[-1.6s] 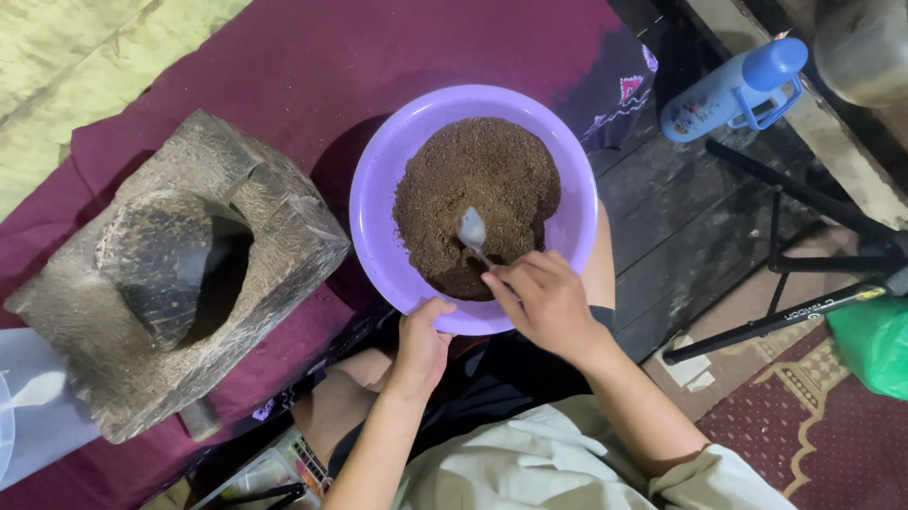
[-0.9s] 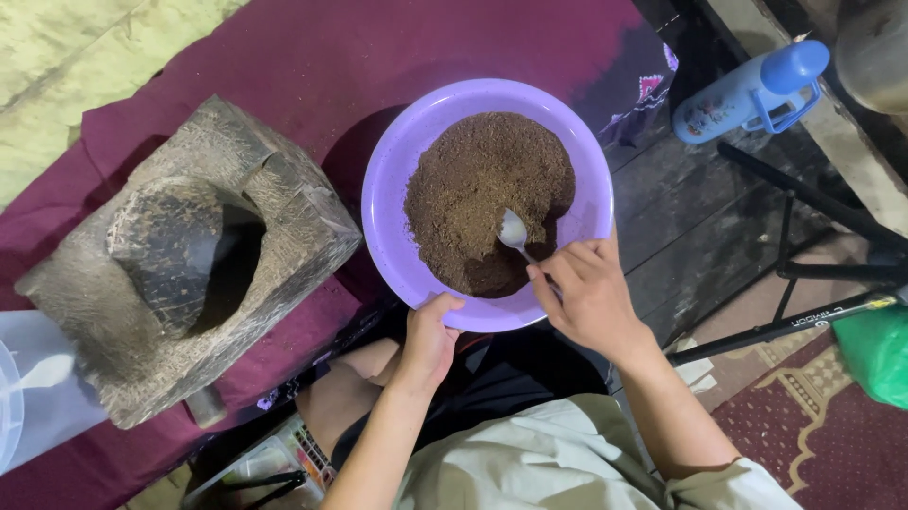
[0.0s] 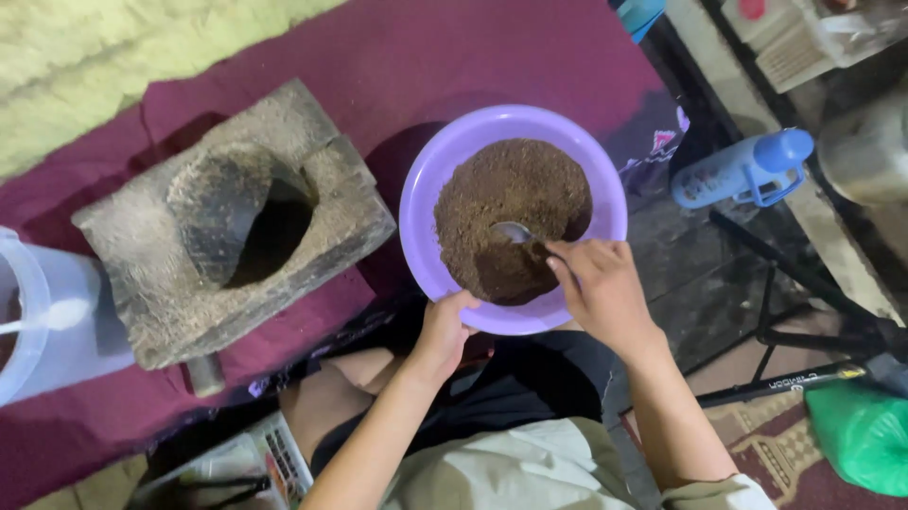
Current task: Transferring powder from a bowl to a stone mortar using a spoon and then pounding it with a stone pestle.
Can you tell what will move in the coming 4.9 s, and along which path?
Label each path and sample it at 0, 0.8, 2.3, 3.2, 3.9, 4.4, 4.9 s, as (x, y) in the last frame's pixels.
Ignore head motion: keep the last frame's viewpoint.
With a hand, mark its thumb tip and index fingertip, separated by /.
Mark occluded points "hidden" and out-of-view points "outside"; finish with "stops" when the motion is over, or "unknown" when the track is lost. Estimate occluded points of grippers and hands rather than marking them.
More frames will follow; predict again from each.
purple plastic bowl: (512, 220) (512, 226) (479, 235) (499, 278) (513, 258) (510, 262) (504, 268)
metal spoon: (531, 238) (536, 257) (541, 259) (578, 231) (532, 294) (537, 277) (539, 270)
left hand: (482, 301)/(468, 288) (475, 305)/(466, 303) (427, 364)/(429, 317) (460, 393)/(450, 369) (472, 369)/(458, 368) (469, 373)/(450, 379) (462, 379)/(462, 364)
right hand: (550, 260)/(550, 252) (561, 272)/(551, 260) (620, 272)/(586, 263) (611, 295)/(608, 257) (571, 331)/(563, 306) (580, 312)/(572, 288) (580, 297)/(573, 280)

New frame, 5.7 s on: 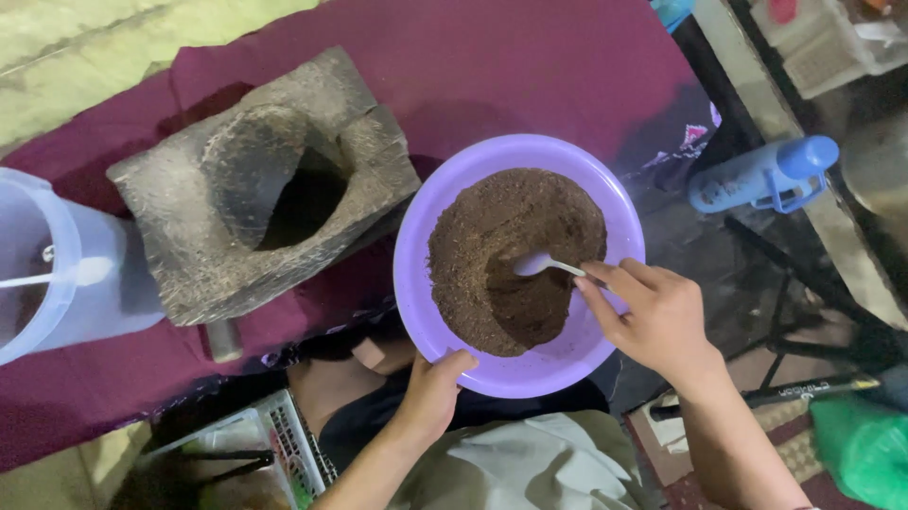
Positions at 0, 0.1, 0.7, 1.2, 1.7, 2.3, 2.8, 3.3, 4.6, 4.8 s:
purple plastic bowl: (519, 265) (520, 268) (545, 229) (557, 114) (558, 72) (530, 104) stops
metal spoon: (555, 264) (556, 270) (595, 233) (602, 150) (567, 122) (575, 126) (483, 119) (283, 182) (46, 435) (11, 438)
translucent blue plastic bucket: (68, 269) (68, 269) (68, 269) (68, 269) (68, 269) (68, 269) (68, 269) (68, 269) (81, 383) (144, 384)
left hand: (472, 361)/(472, 336) (471, 362)/(468, 339) (497, 314)/(493, 275) (513, 191)/(487, 177) (476, 104)/(488, 135) (402, 277)/(405, 239) (190, 326)/(234, 310) (1, 325)/(33, 362) outside outside
right hand: (584, 279)/(586, 270) (590, 286)/(599, 285) (631, 249)/(630, 271) (639, 166)/(632, 181) (602, 138)/(603, 154) (606, 140)/(607, 149) (513, 127)/(517, 129) (324, 185)/(331, 188) (120, 414)/(121, 399) (131, 401)/(61, 407)

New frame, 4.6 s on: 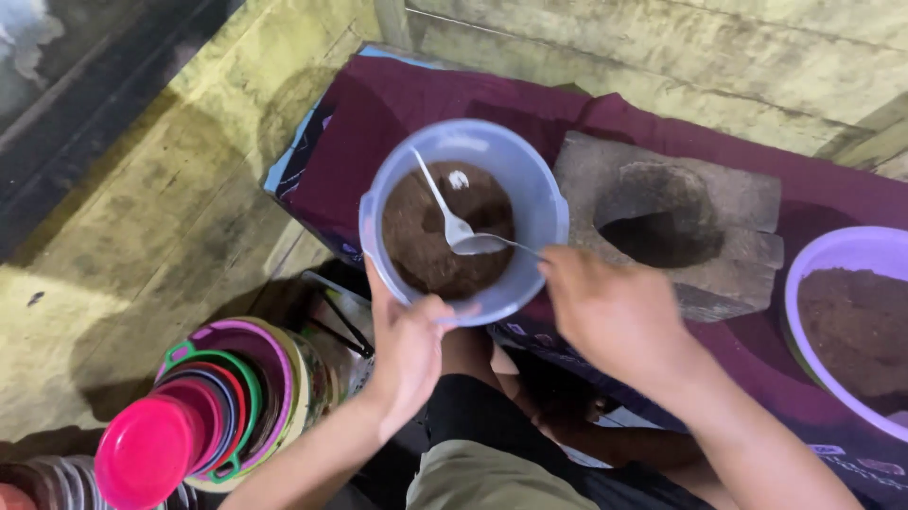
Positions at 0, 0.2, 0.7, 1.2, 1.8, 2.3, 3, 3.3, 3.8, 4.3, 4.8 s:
metal spoon: (505, 241) (445, 220) (448, 259) (485, 228) (652, 181) (684, 191) (461, 215) (462, 238) (492, 201) (666, 189) (679, 167)
translucent blue plastic bucket: (463, 222) (468, 252) (466, 232) (469, 215) (464, 196) (464, 198) (473, 211) (473, 215) (467, 196) (463, 187) (467, 173)
left hand: (453, 312)/(387, 218) (448, 341)/(394, 253) (444, 315)/(370, 230) (458, 297)/(381, 200) (458, 280)/(395, 176) (463, 274)/(388, 173) (459, 296)/(383, 201) (454, 299)/(383, 201) (454, 270)/(388, 181) (450, 264)/(406, 162) (464, 239)/(399, 149)
right hand: (549, 267)/(550, 259) (500, 259)/(480, 229) (462, 258)/(453, 269) (519, 216)/(504, 233) (700, 172)/(676, 184) (732, 239)/(724, 222) (497, 226)/(494, 240) (482, 229)/(473, 247) (518, 184)/(502, 195) (707, 182)/(687, 196) (727, 226)/(721, 203)

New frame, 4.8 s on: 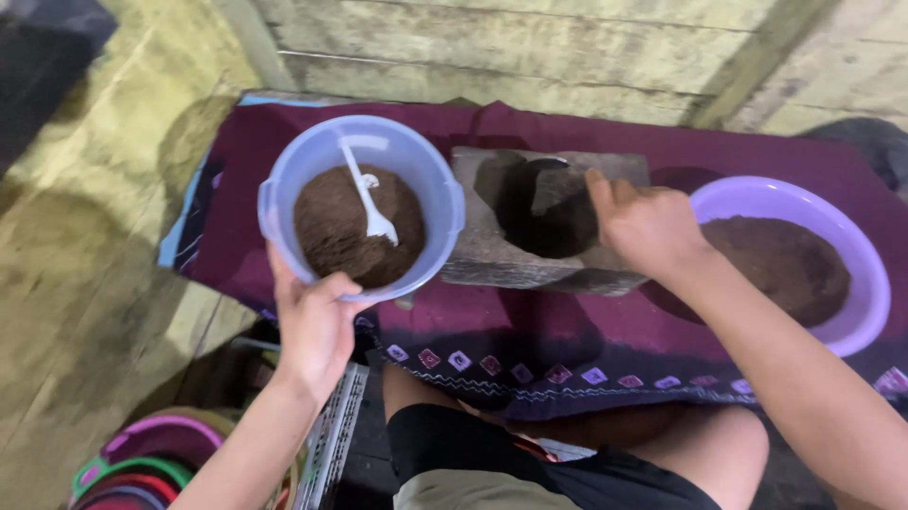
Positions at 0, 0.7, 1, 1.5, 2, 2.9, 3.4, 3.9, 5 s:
metal spoon: (559, 162) (442, 142) (388, 269) (402, 254) (392, 187) (580, 188) (651, 180) (773, 265) (754, 294)
translucent blue plastic bucket: (362, 208) (357, 207) (373, 224) (375, 235) (358, 180) (347, 172) stops
stone pestle: hidden hidden hidden hidden (412, 285) (412, 285) (412, 285) hidden (406, 261)
left hand: (369, 276)/(281, 201) (353, 287)/(246, 212) (362, 320)/(256, 237) (366, 334)/(256, 243) (362, 256)/(264, 178) (349, 227)/(302, 156) (333, 192)/(341, 193) (431, 273)/(426, 252) (423, 226)/(422, 220)
right hand: (612, 206)/(602, 187) (505, 205)/(486, 170) (408, 272)/(412, 278) (431, 241)/(419, 246) (423, 169)/(411, 184) (622, 216)/(608, 197) (700, 211)/(694, 197) (786, 294)/(787, 280) (588, 174)/(601, 136)

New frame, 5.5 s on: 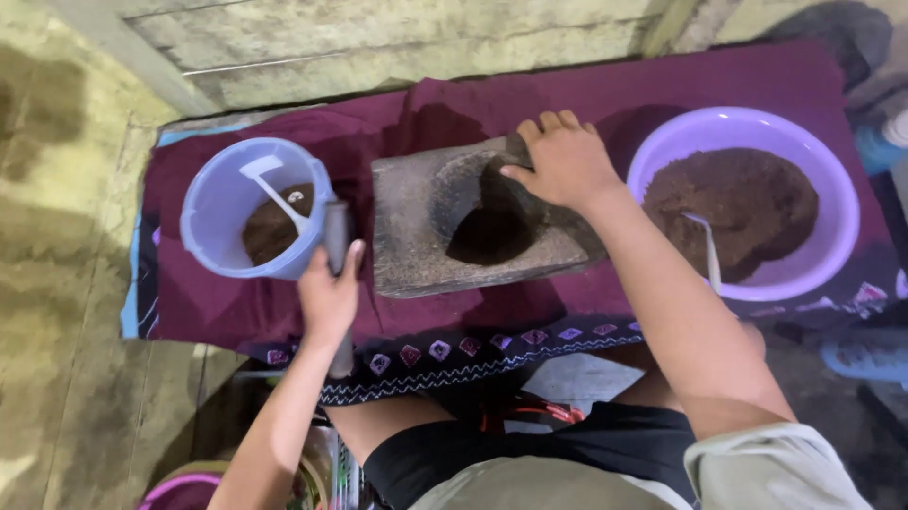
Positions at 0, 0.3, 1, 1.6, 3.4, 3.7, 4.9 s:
stone pestle: (338, 283) (256, 316) (460, 181) (454, 219) (460, 247) (450, 235) (464, 250)
left hand: (362, 244)/(345, 256) (285, 272)/(291, 318) (496, 133)/(490, 174) (485, 177)/(470, 230) (456, 225)/(452, 288) (451, 202)/(442, 245) (462, 247)/(451, 286)
right hand: (506, 170)/(526, 137) (503, 174)/(531, 141) (511, 181)/(535, 152) (513, 186)/(531, 150) (517, 194)/(536, 166) (512, 189)/(533, 164) (516, 188)/(536, 157)

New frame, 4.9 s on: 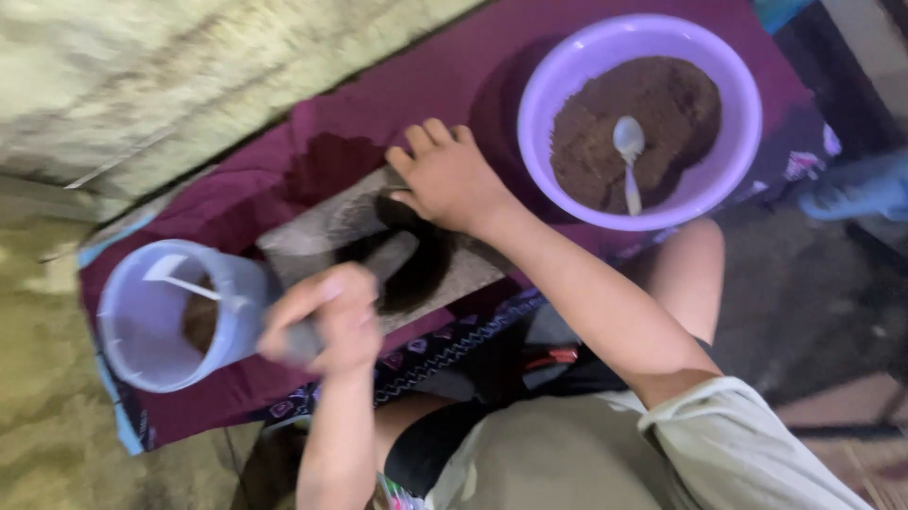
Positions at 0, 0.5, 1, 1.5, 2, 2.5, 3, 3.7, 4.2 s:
stone pestle: (348, 295) (350, 273) (346, 268) (348, 284) (350, 298) (322, 302) (308, 284) (271, 235) (343, 270)
left hand: (336, 300)/(338, 341) (303, 266)/(325, 283) (330, 243)/(338, 292) (338, 248)/(346, 298) (340, 266)/(353, 306) (315, 267)/(320, 320) (315, 237)/(322, 286) (370, 223)/(351, 171) (336, 210)/(311, 205)
right hand: (395, 197)/(403, 157) (400, 195)/(406, 160) (397, 195)/(404, 157) (390, 193)/(398, 154) (391, 189)/(398, 152) (397, 196)/(403, 160) (399, 196)/(400, 159) (260, 227)/(230, 168) (365, 236)/(378, 264)

